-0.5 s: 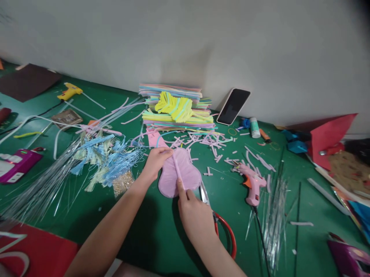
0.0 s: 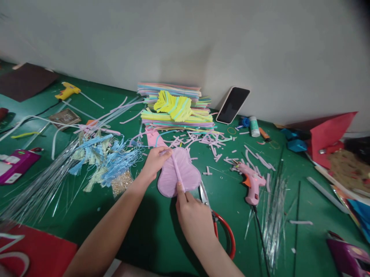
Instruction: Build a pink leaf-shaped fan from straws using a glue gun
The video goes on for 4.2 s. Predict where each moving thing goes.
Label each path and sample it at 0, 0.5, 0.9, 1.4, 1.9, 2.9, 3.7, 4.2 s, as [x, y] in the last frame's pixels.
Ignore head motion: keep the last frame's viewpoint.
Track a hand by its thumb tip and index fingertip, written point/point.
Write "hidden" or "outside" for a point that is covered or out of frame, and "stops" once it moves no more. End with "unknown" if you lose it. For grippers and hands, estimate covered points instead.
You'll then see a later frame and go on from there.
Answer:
right hand: [184, 200]/[179, 183] [185, 203]/[179, 185] [182, 203]/[180, 192] [183, 171]/[179, 168] [190, 131]/[187, 133] [163, 117]/[165, 111] unknown

